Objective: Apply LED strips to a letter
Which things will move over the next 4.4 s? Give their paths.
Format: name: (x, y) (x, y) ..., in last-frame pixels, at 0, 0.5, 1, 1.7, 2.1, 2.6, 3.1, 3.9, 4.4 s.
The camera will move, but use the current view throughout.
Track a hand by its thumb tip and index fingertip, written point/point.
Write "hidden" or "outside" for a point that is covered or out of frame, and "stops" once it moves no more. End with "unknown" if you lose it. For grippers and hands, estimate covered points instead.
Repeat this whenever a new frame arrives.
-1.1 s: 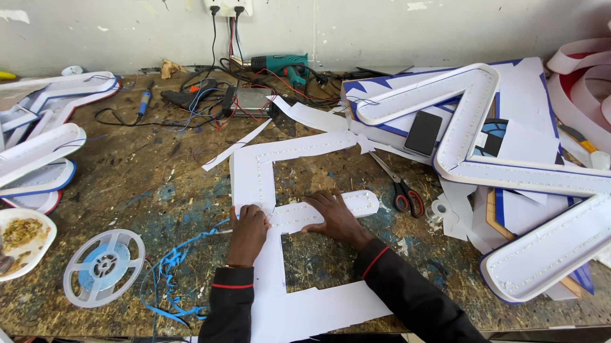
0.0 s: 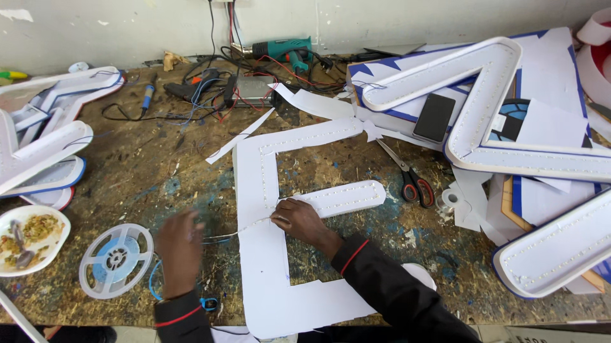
white LED strip: (246, 227) (266, 223) (272, 230) (275, 232) (266, 225) (262, 223) (261, 219) (261, 225) (270, 236)
left hand: (204, 231)/(202, 218) (259, 232)/(260, 240) (269, 244)/(275, 250) (275, 245)/(282, 251) (259, 239)/(267, 241) (248, 230)/(251, 236) (250, 231)/(251, 236) (256, 231)/(261, 242) (269, 254)/(278, 264)
right hand: (268, 223)/(269, 222) (269, 224)/(272, 222) (272, 222)/(273, 222) (270, 218)/(270, 218) (272, 222)/(269, 219) (277, 225)/(273, 223) (285, 249)/(279, 232) (262, 226)/(265, 221) (270, 229)/(269, 226)

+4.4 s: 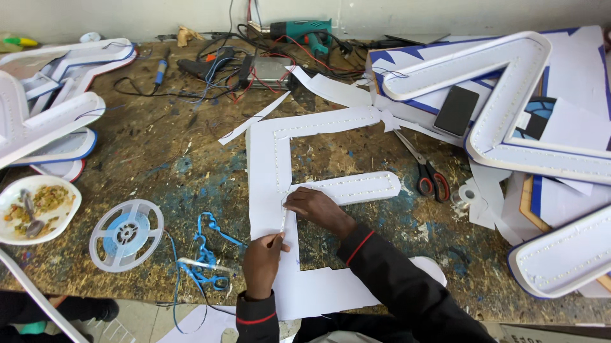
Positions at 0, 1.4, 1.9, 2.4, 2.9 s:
white LED strip: (284, 221) (287, 228) (285, 231) (283, 234) (269, 208)
left hand: (282, 239)/(290, 250) (291, 252)/(293, 255) (288, 258)/(295, 278) (283, 262)/(291, 285) (245, 223)/(252, 244)

